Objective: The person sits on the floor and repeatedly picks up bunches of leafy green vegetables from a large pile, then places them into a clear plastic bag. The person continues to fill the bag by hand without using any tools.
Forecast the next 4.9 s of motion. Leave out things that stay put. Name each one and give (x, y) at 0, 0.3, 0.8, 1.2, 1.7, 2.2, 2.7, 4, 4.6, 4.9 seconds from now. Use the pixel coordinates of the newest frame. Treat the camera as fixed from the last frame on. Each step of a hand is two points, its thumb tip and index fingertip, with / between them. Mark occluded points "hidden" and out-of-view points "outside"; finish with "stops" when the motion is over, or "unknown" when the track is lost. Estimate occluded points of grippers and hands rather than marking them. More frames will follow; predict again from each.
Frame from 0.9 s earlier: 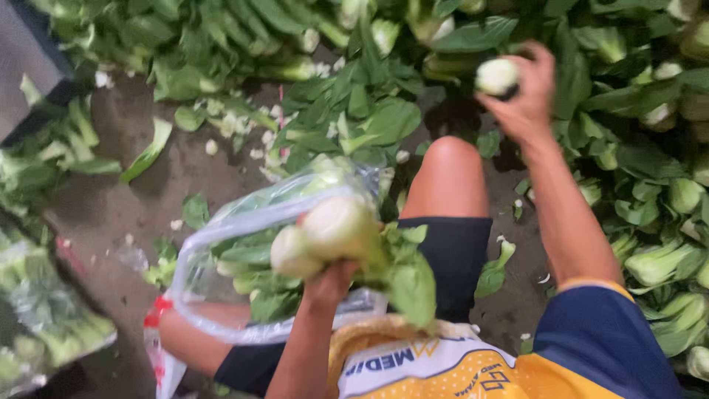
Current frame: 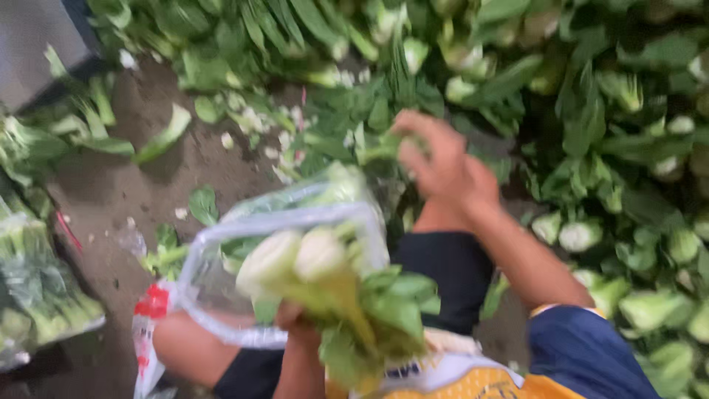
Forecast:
clear plastic bag: (277, 249) (277, 249) (277, 249) (277, 249) (277, 249) (277, 249) (283, 233) (280, 236) (290, 246) (280, 258)
bunch of bok choy: (327, 294) (309, 309) (278, 258) (250, 277) (274, 287) (285, 222) (240, 269) (268, 276) (268, 259) (261, 258)
large bok choy: hidden hidden (507, 109) (303, 217) (325, 239) (319, 166) hidden hidden hidden hidden
left hand: (299, 294)/(324, 255) (267, 322)/(295, 274) (276, 282)/(266, 247) (291, 281)/(255, 258) (288, 317)/(274, 254) (186, 256)/(156, 237) (209, 197)/(208, 188) (204, 230)/(212, 221) (228, 314)/(226, 290) (214, 318)/(206, 292)
right hand: (415, 152)/(402, 130) (419, 64)/(405, 34) (496, 113)/(507, 63) (296, 256)/(314, 179) (329, 310)/(366, 220) (313, 265)/(351, 154) (248, 258)/(216, 207) (242, 251)/(238, 238) (268, 309)/(248, 296) (265, 325)/(251, 310)

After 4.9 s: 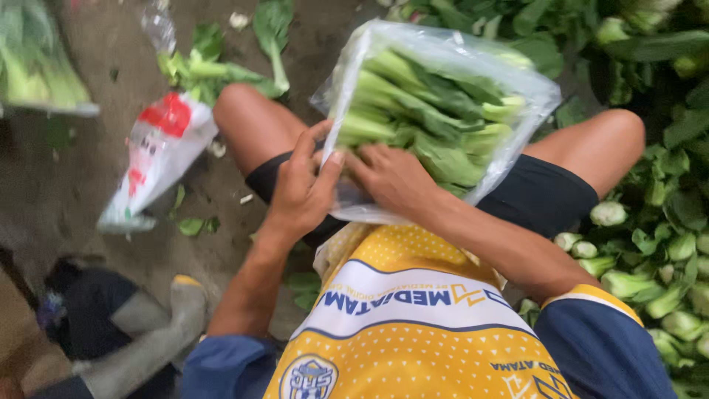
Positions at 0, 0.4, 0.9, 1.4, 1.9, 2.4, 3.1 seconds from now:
clear plastic bag: (434, 120) (438, 134) (450, 135) (422, 125) stops
bunch of bok choy: (410, 111) (401, 119) (421, 131) (415, 130) stops
white-based bok choy: hidden hidden (637, 25) (661, 98) (545, 136) (558, 122) (443, 136)
plump pale green bok choy: hidden hidden hidden hidden (636, 4) (654, 132) (478, 156)
left hand: (338, 155)/(329, 123) (401, 189)/(435, 94) (428, 203)/(455, 112) (639, 163)/(697, 99) (562, 169)/(560, 116) (588, 163)/(586, 90) (467, 165)/(466, 124)
right hand: (364, 186)/(357, 165) (525, 153)/(527, 155) (614, 17)/(675, 1) (661, 121)/outside (623, 32)/(662, 7) (704, 130)/outside (604, 51)/(641, 15)

